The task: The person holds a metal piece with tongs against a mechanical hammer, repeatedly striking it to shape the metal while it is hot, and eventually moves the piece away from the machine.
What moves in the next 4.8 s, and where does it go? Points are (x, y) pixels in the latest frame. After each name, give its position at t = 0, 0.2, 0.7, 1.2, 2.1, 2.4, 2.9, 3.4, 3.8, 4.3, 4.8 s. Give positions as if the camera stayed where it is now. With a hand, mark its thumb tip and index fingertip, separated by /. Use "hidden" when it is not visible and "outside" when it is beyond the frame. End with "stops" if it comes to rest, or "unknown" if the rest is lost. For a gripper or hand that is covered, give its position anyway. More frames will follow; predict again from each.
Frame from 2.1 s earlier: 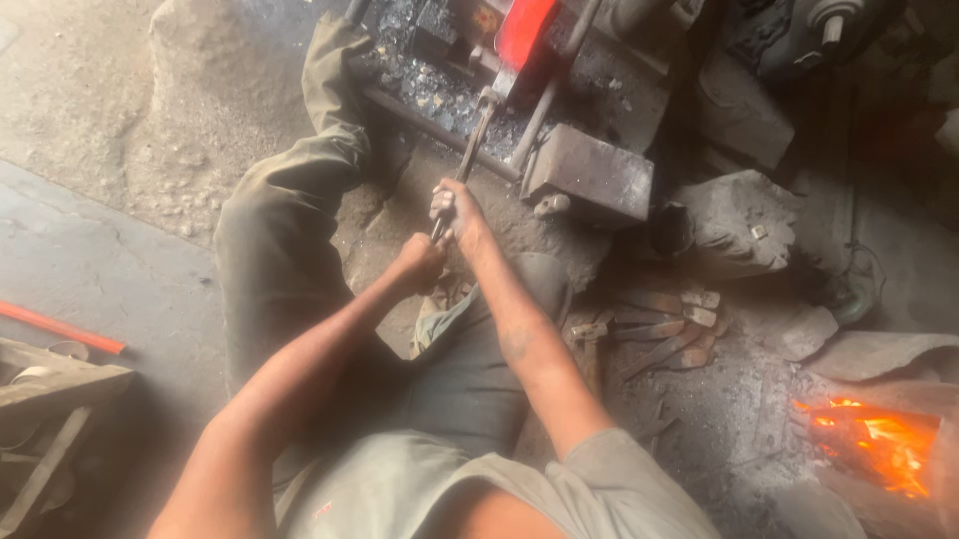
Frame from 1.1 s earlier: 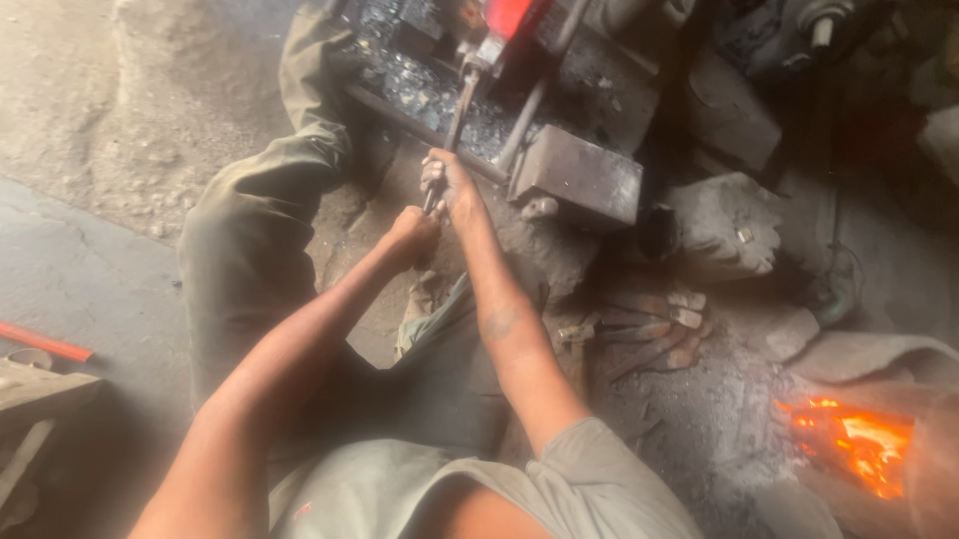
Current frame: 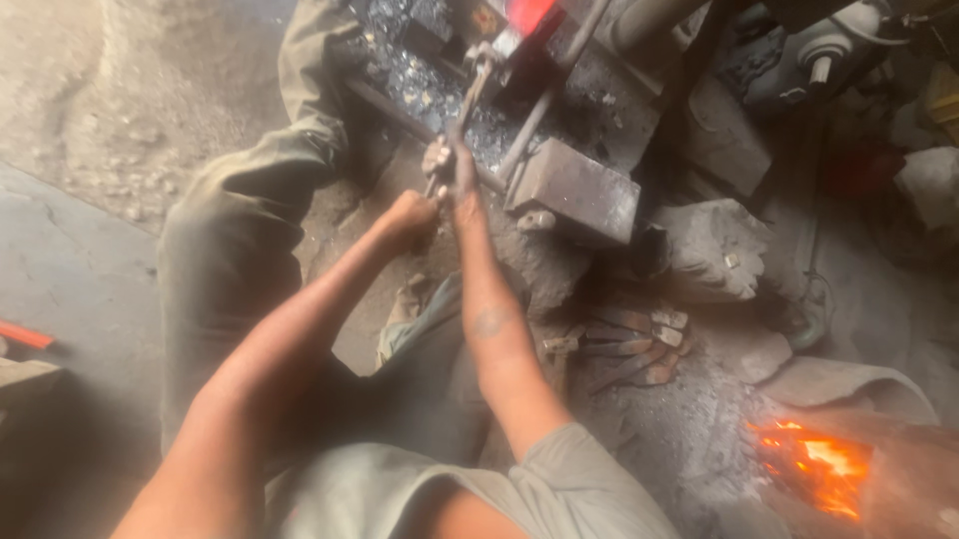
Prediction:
long metal tongs: (460, 123) (466, 125) (466, 120) (465, 116) (464, 112) (467, 110) (461, 102) (456, 102) (455, 107) (454, 123) (436, 161)
red-hot metal blade: (526, 16) outside (541, 1) outside (536, 4) (546, 5) (538, 4) outside (532, 4) (535, 12) (509, 24)
left hand: (443, 191)/(440, 224) (444, 195)/(436, 226) (448, 204)/(438, 221) (448, 184)/(442, 211) (438, 155)/(437, 199) (438, 151)/(435, 192) (434, 141)/(433, 183) (432, 145)/(429, 185) (432, 153)/(424, 190) (429, 171)/(426, 211) (417, 219)/(414, 265)
right hand: (458, 127)/(445, 144) (460, 135)/(450, 146) (464, 122)/(456, 144) (463, 116)/(455, 135) (462, 105)/(452, 122) (456, 99)/(460, 131) (446, 91)/(452, 120) (436, 100)/(446, 124) (436, 99)/(449, 124) (435, 119)/(448, 146) (412, 167)/(425, 184)

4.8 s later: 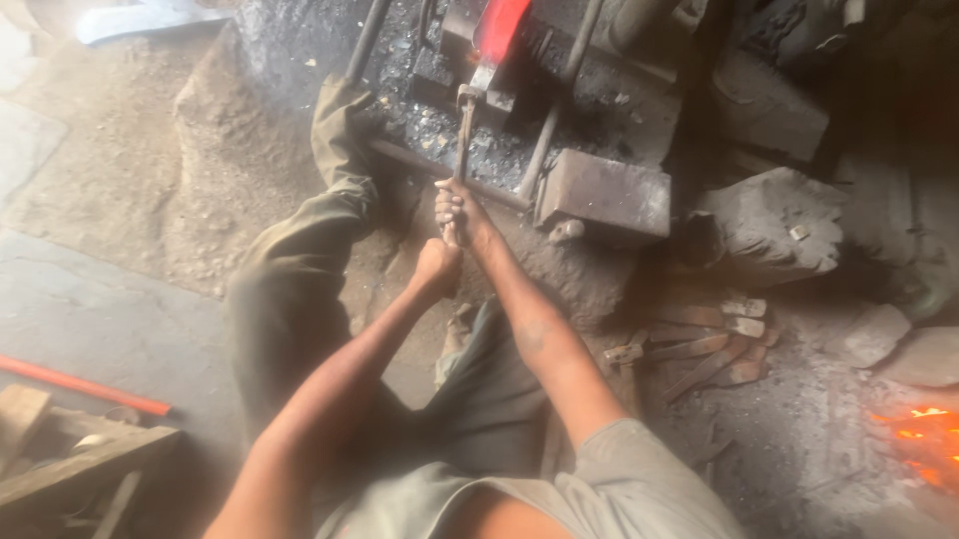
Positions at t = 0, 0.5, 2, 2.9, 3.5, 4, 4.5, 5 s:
long metal tongs: (460, 169) (451, 182) (498, 239) (523, 269) (526, 263) (511, 196) (486, 141) (500, 143)
red-hot metal blade: (498, 33) (482, 38) (563, 138) (589, 185) (595, 173) (559, 62) (488, 12) (501, 27)
left hand: (451, 223)/(457, 266) (447, 239)/(453, 280) (482, 272)/(478, 280) (488, 323)/(485, 322) (487, 316)/(482, 316) (502, 277)/(491, 281) (502, 215)/(502, 230) (507, 209)/(502, 221)
right hand: (441, 180)/(456, 194) (431, 198)/(442, 205) (491, 230)/(499, 243) (510, 269)/(511, 280) (511, 265)/(508, 283) (497, 198)/(502, 215) (472, 154)/(485, 166) (493, 158)/(492, 172)

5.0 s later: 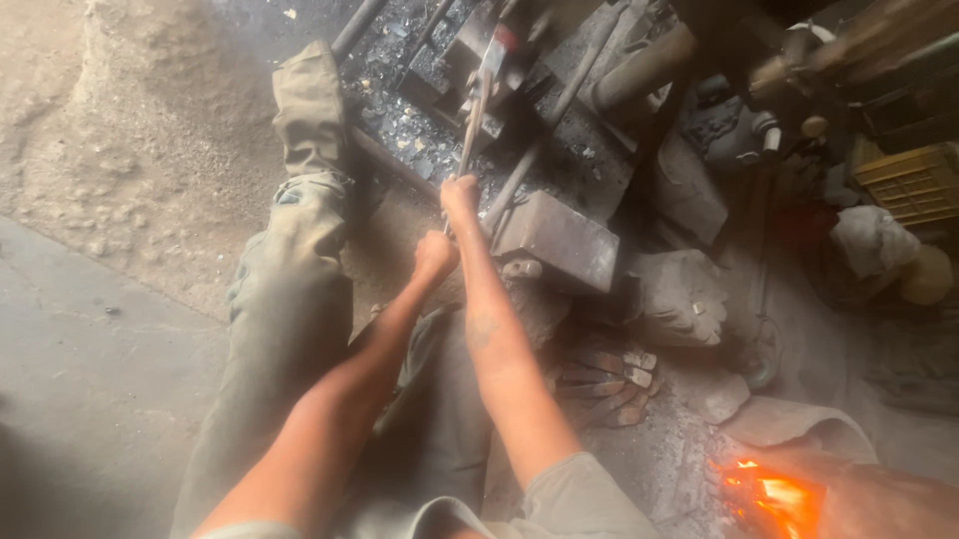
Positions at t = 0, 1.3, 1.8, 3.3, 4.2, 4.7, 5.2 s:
long metal tongs: (465, 162) (455, 199) (447, 212) (429, 214) (425, 209) stops
red-hot metal blade: (501, 42) (519, 66) (516, 73) (505, 73) (497, 68) (483, 63) (483, 64)
left hand: (457, 237)/(445, 245) (444, 292)/(437, 297) (433, 299)/(430, 302) (416, 308)/(411, 314) stops
right hand: (451, 174)/(446, 188) (440, 218)/(433, 234) (432, 228)/(424, 241) (414, 236)/(411, 252) (412, 230)/(408, 248) (406, 230)/(405, 247) (405, 233)/(402, 252)

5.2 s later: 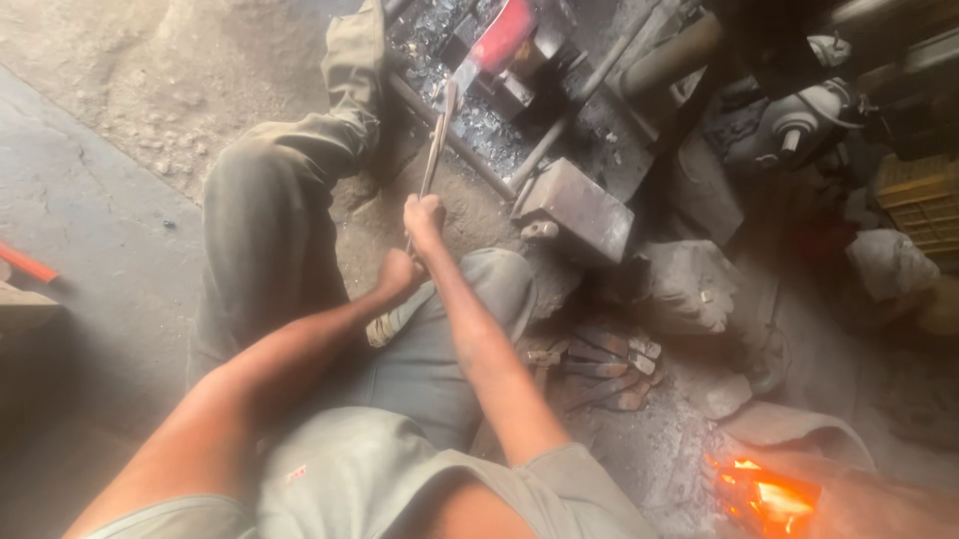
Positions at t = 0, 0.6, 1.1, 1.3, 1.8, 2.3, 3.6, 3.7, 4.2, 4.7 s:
long metal tongs: (430, 171) (431, 166) (434, 157) (430, 157) (429, 154) (423, 153) (423, 141) (426, 141) stops
red-hot metal blade: (498, 40) (499, 40) (497, 37) (490, 35) (499, 24) (493, 18) (492, 3) (497, 3) outside outside
left hand: (424, 269)/(417, 275) (427, 263)/(420, 268) (422, 256)/(418, 263) (423, 253)/(418, 261) (423, 258)/(415, 266) (417, 257)/(411, 263) (416, 236)/(414, 247) (415, 236)/(413, 245) (421, 235)/(416, 240) (423, 234)/(419, 241)
right hand: (414, 196)/(409, 216) (415, 189)/(412, 208) (417, 183)/(413, 202) (415, 180)/(413, 197) (413, 177)/(408, 197) (409, 179)/(405, 199) (410, 164)/(405, 180) (412, 164)/(406, 180) (414, 162)/(410, 181) (417, 160)/(413, 177)

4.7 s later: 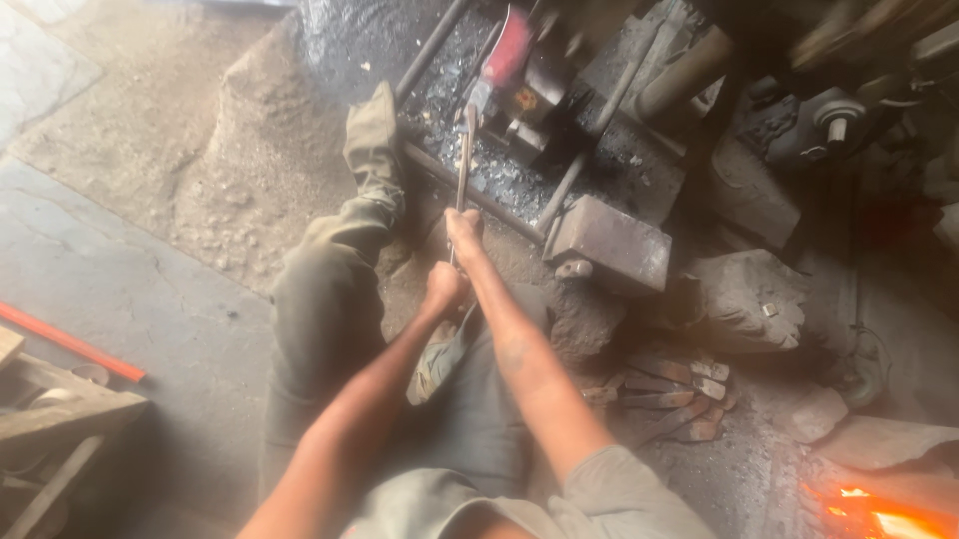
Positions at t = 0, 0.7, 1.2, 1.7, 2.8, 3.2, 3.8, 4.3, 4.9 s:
long metal tongs: (462, 187) (471, 174) (471, 172) (476, 163) (489, 164) (471, 153) (493, 160) (490, 145) (493, 145)
red-hot metal blade: (503, 54) (509, 45) (509, 42) (508, 39) (520, 49) (477, 52) (522, 37) (516, 24) (521, 26)
left hand: (465, 277)/(461, 284) (474, 263)/(467, 270) (480, 254)/(470, 261) (484, 248)/(475, 256) (492, 242)/(484, 247) (490, 236)/(483, 243) (494, 232)/(485, 239) (497, 225)/(486, 232) (496, 222)/(486, 229)
right hand: (451, 210)/(450, 226) (457, 196)/(459, 213) (458, 192)/(462, 206) (462, 183)/(466, 196) (477, 180)/(478, 193) (466, 179)/(468, 190) (477, 175)/(481, 183) (478, 167)/(481, 176) (477, 163)/(480, 172)

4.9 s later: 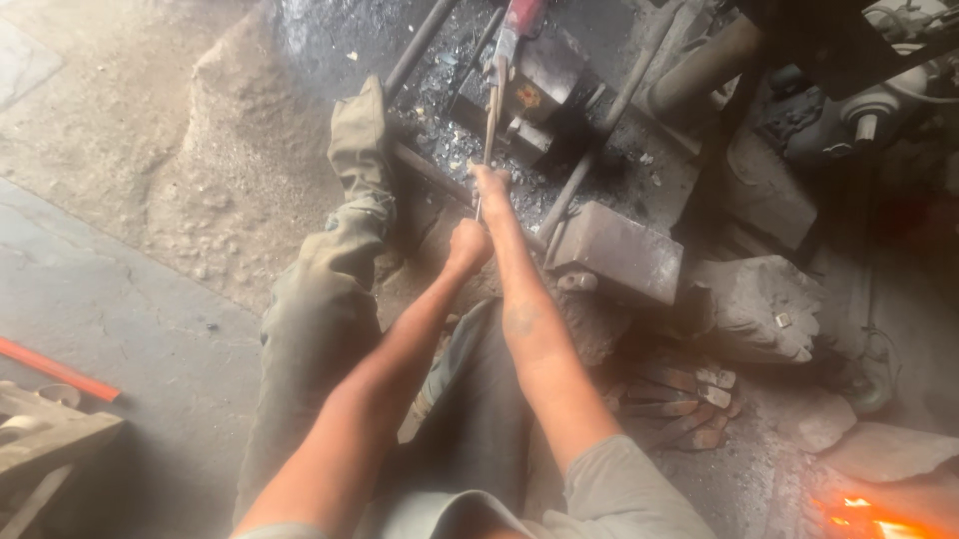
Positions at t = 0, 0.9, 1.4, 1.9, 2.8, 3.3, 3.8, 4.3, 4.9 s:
long metal tongs: (489, 145) (503, 162) (497, 181) (495, 201) (481, 224) (486, 238) (489, 247) (513, 263) (576, 341)
red-hot metal blade: (520, 16) (547, 36) (548, 34) (550, 57) (531, 82) (525, 101) (532, 127) (548, 175) (647, 269)
left hand: (491, 228)/(481, 234) (490, 251)/(483, 258) (484, 272)/(479, 277) (480, 294)/(474, 295) (466, 314)/(461, 325) (466, 314)/(464, 322) (476, 330)/(474, 332) (490, 345)/(495, 350) (567, 394)/(565, 405)
right hand: (471, 164)/(474, 173) (483, 184)/(485, 194) (480, 199)/(480, 210) (476, 218)/(475, 230) (461, 242)/(459, 255) (465, 250)/(469, 262) (471, 261)/(475, 280) (494, 275)/(497, 291) (562, 321)/(554, 331)

